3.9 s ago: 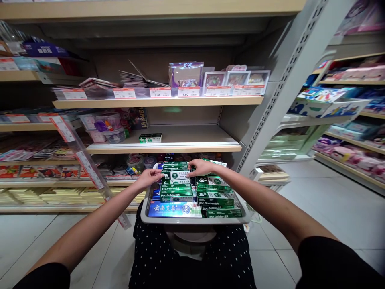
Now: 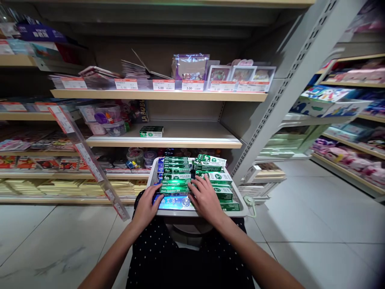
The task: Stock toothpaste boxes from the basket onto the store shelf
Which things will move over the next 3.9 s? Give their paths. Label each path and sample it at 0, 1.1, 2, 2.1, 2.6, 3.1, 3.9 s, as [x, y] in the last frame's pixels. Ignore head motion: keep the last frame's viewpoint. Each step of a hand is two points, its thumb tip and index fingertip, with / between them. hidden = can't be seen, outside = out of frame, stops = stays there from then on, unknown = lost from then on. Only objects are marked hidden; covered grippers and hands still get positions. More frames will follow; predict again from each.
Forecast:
green and white toothpaste box: [175, 189] [163, 157] [151, 134] stops
left hand: [162, 195]/[164, 183] [149, 158]/[147, 154] [143, 133]/[141, 131] [143, 133]/[141, 131] [144, 133]/[139, 131] [136, 134]/[134, 134] [194, 160]/[194, 161]
right hand: [190, 192]/[186, 184] [176, 157]/[175, 148] [160, 134]/[163, 131] [161, 134]/[163, 131] [160, 134]/[163, 131] [181, 130]/[183, 128] [220, 160]/[219, 160]

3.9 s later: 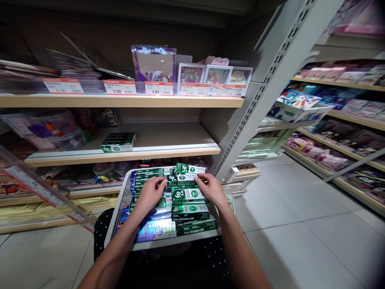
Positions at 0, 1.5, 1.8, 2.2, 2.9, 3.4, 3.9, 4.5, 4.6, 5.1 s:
green and white toothpaste box: [182, 179] [131, 154] [114, 154] [115, 151] [118, 144] stops
green and white toothpaste box: hidden hidden hidden hidden hidden hidden [185, 179] [191, 194] [192, 193] [188, 186]
left hand: [166, 181]/[167, 179] [118, 156]/[114, 152] [102, 154]/[99, 151] [103, 151]/[101, 147] [107, 145]/[105, 143] [102, 147]/[99, 142] [143, 188]/[146, 181] [174, 208]/[182, 195] [174, 205]/[183, 195] [174, 189]/[177, 182]
right hand: [196, 177]/[196, 175] [143, 154]/[149, 148] [127, 152]/[131, 148] [128, 150]/[130, 146] [130, 144]/[131, 143] [134, 144]/[138, 139] [195, 170]/[196, 164] [207, 206]/[202, 194] [207, 204]/[202, 194] [206, 186]/[203, 180]

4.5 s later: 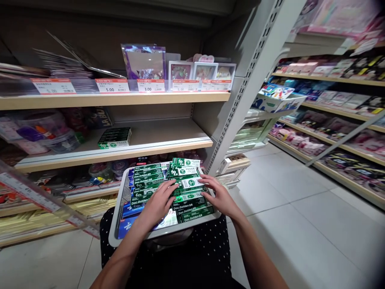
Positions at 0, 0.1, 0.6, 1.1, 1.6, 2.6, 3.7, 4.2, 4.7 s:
green and white toothpaste box: [189, 183] [189, 182] [186, 176] [185, 175] [141, 155] [114, 144] stops
left hand: [174, 197]/[181, 185] [174, 194]/[181, 184] [173, 180]/[174, 173] [173, 174]/[172, 169] [128, 158]/[125, 155] [102, 144]/[98, 144] [95, 151]/[90, 146] [134, 207]/[135, 193] [133, 209]/[134, 198]
right hand: [204, 191]/[199, 181] [204, 190]/[198, 182] [202, 175]/[199, 170] [196, 171]/[197, 165] [153, 154]/[158, 148] [126, 143]/[126, 140] [135, 147]/[136, 141] [160, 199]/[157, 189] [164, 203]/[163, 194]

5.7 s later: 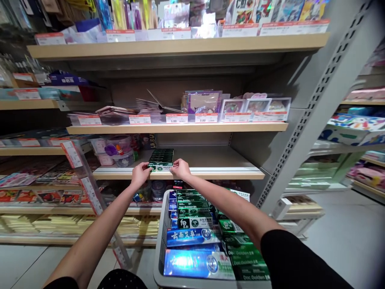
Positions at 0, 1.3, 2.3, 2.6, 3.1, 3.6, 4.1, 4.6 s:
green and white toothpaste box: [196, 223] [196, 223] [194, 221] [194, 221] [186, 213] [163, 174] [162, 166] [162, 163]
left hand: [152, 168]/[150, 164] [145, 162]/[144, 162] [185, 231]/[179, 221] [184, 230]/[179, 221] [176, 218]/[169, 212] [153, 172]/[151, 170] [153, 166]/[150, 164] [154, 163]/[152, 162]
right hand: [171, 169]/[173, 165] [176, 166]/[176, 164] [213, 228]/[217, 220] [212, 229]/[219, 223] [201, 214]/[208, 214] [174, 176]/[177, 171] [173, 167]/[174, 163] [173, 164]/[173, 160]

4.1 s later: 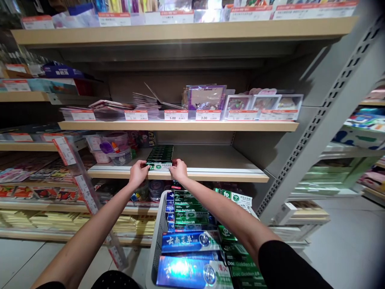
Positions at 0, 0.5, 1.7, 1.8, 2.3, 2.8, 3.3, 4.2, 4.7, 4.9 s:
green and white toothpaste box: hidden hidden hidden hidden [192, 220] [191, 219] [189, 217] [158, 168] [159, 164] [159, 164]
left hand: [150, 165]/[147, 163] [152, 162]/[149, 160] [149, 168]/[149, 163] [157, 178]/[158, 170] [177, 222]/[181, 204] [177, 221]/[181, 209] [174, 218]/[175, 205] [147, 168]/[146, 164] [150, 163]/[149, 161] [150, 163]/[148, 161]
right hand: [171, 167]/[172, 162] [171, 164]/[171, 159] [187, 176]/[186, 175] [194, 183]/[193, 183] [209, 218]/[202, 203] [209, 217]/[204, 208] [204, 215]/[201, 207] [169, 168]/[171, 165] [170, 165]/[171, 162] [170, 164]/[171, 163]

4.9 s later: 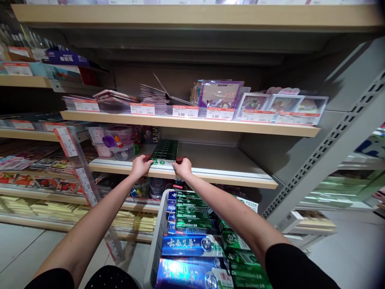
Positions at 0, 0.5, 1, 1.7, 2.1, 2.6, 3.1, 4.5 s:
green and white toothpaste box: hidden hidden hidden [193, 211] [193, 212] [188, 211] [172, 177] [163, 163]
left hand: [153, 160]/[152, 158] [154, 161]/[150, 155] [150, 166]/[148, 161] [180, 213]/[179, 199] [180, 212]/[179, 203] [178, 211]/[174, 203] [159, 176]/[156, 170] [154, 162]/[150, 160]
right hand: [174, 162]/[175, 162] [175, 163]/[177, 162] [178, 167]/[180, 164] [209, 209]/[206, 200] [209, 215]/[210, 208] [203, 216]/[204, 210] [183, 181]/[187, 175] [175, 165]/[176, 166]

